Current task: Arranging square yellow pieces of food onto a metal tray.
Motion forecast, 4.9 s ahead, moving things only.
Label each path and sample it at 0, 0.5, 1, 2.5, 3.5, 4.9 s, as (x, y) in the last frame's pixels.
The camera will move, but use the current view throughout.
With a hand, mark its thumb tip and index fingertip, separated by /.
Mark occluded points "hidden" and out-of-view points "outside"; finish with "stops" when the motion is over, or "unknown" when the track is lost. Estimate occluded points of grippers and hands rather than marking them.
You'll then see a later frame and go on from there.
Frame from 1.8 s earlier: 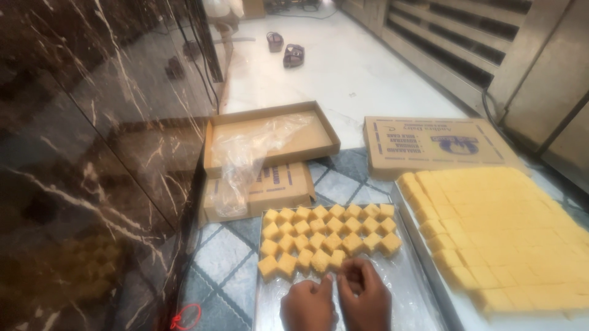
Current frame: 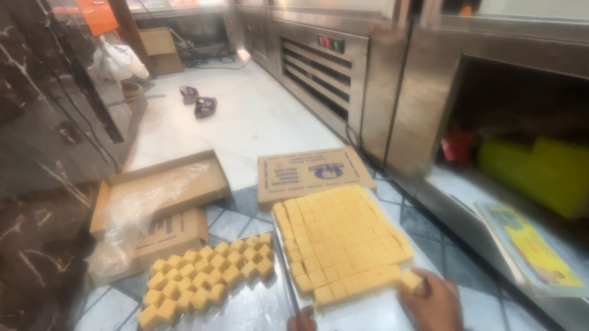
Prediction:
yellow food cube: (405, 267) (412, 260) (419, 242) (232, 285) (231, 293) (231, 293)
yellow food cube: (410, 281) (415, 286) (415, 286) (415, 286) (415, 286) (251, 286)
right hand: (405, 296)/(419, 271) (421, 265)/(421, 247) (424, 243)/(426, 238) (223, 295)/(236, 280) (402, 253)/(408, 244) (250, 293)/(265, 279)

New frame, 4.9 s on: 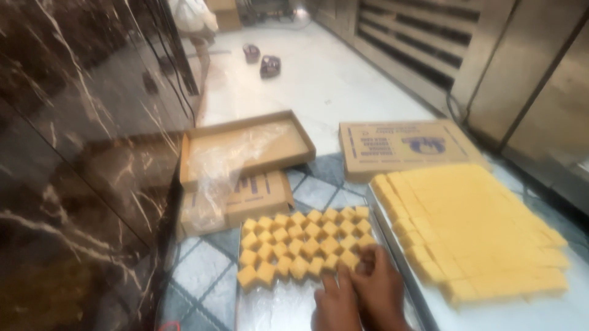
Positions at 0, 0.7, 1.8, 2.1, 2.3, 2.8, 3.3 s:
yellow food cube: hidden hidden (546, 286) (542, 277) (539, 279) (528, 261) (366, 258)
left hand: (344, 289)/(340, 265) (356, 297)/(340, 262) (511, 304)/(498, 266) (537, 307)/(520, 271) (537, 309)/(530, 264) (530, 319)/(523, 273) (357, 303)/(354, 260)
right hand: (350, 268)/(364, 255) (362, 281)/(363, 267) (550, 278)/(546, 261) (541, 291)/(546, 264) (534, 289)/(547, 270) (519, 271)/(535, 255) (359, 262)/(376, 249)

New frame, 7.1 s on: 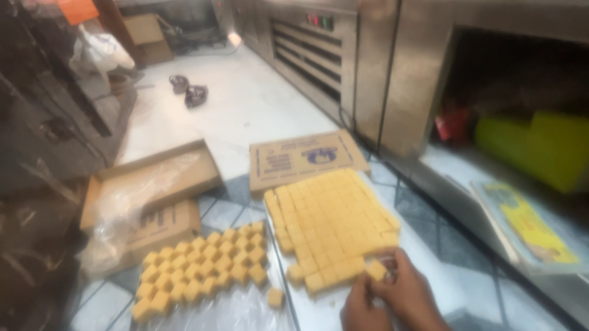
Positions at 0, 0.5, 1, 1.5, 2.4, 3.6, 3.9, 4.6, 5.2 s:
yellow food cube: (275, 298) (275, 298) (275, 298) (275, 298) (275, 298) (278, 287) (287, 274) (265, 286) (271, 268)
yellow food cube: (375, 270) (378, 273) (218, 305) (147, 323) (123, 328) (126, 321) stops
right hand: (368, 277)/(381, 255) (369, 274)/(384, 262) (216, 312)/(236, 286) (149, 330)/(176, 308) outside/(195, 303) (271, 296)/(288, 277) (281, 282)/(301, 264) (262, 292)/(283, 257) (268, 279)/(278, 253)

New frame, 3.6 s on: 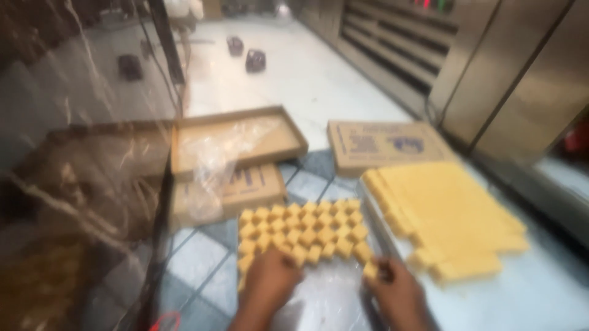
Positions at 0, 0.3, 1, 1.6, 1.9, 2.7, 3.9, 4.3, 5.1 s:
yellow food cube: (371, 271) (371, 260) (355, 268) (371, 251) (370, 236) stops
yellow food cube: (491, 265) (491, 265) (491, 265) (491, 265) (491, 265) (491, 265) (491, 265) (485, 259) (435, 282)
left hand: (300, 276)/(294, 268) (286, 267)/(277, 256) (278, 268)/(268, 254) (236, 255)/(228, 249) (240, 260)/(231, 250) (235, 264)/(225, 250) (400, 287)/(398, 268) (485, 305)/(470, 269) (414, 304)/(408, 292)
right hand: (364, 279)/(378, 263) (364, 267)/(384, 252) (350, 273)/(374, 242) (367, 261)/(375, 236) (378, 226)/(362, 217) (374, 230)/(367, 224) (506, 273)/(505, 260) (474, 272)/(477, 249) (424, 295)/(433, 271)

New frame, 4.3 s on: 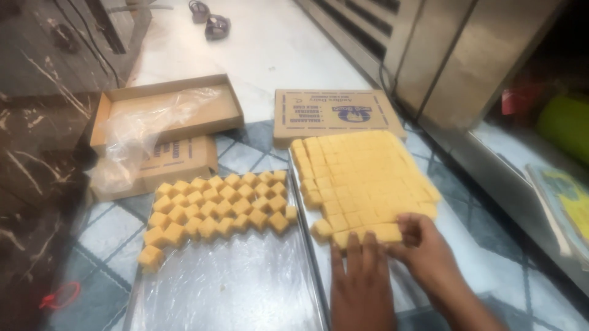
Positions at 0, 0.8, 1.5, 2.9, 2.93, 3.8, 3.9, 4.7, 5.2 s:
yellow food cube: (393, 234) (335, 256) (168, 257) (160, 256) stops
yellow food cube: (375, 234) hidden hidden (374, 238) (374, 238) (358, 234) (310, 236) (175, 248) (174, 252)
left hand: (387, 278)/(378, 243) (312, 277)/(312, 266) (156, 280)/(163, 272) (362, 281)/(361, 232) (362, 280)/(361, 233) (320, 264)/(332, 238) (283, 257)/(295, 238) (183, 266)/(186, 258) (191, 269)/(197, 263)
right hand: (389, 246)/(399, 224) (331, 268)/(347, 245) (163, 266)/(191, 249) (373, 246)/(388, 224) (372, 246)/(386, 223) (360, 238)/(370, 226) (314, 241)/(326, 226) (191, 258)/(213, 245) (243, 270)/(259, 252)

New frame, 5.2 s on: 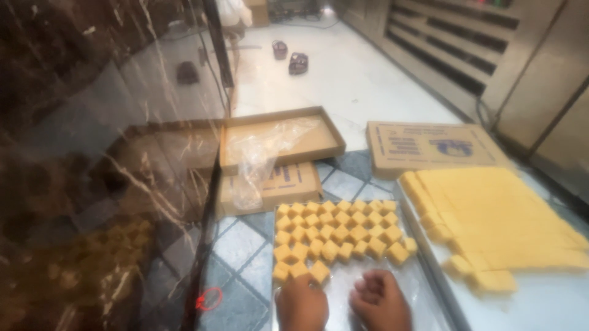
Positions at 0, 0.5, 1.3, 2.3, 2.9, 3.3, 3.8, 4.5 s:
yellow food cube: (504, 281) (504, 281) (506, 273) (332, 267) stops
yellow food cube: (485, 281) (485, 281) (485, 281) (485, 281) (485, 281) (489, 279) (463, 285) (355, 267)
left hand: (314, 287)/(315, 282) (427, 317)/(436, 303) (442, 314)/(444, 297) (327, 281)/(319, 287) outside/(356, 326) (437, 312)/(430, 279) (403, 303)/(401, 284) (345, 286)/(341, 270)
right hand: (356, 294)/(369, 278) (497, 296)/(501, 280) (490, 280)/(497, 274) (326, 276)/(346, 265) (455, 308)/(464, 297) (463, 293)/(475, 268) (433, 296)/(441, 273) (353, 277)/(362, 260)

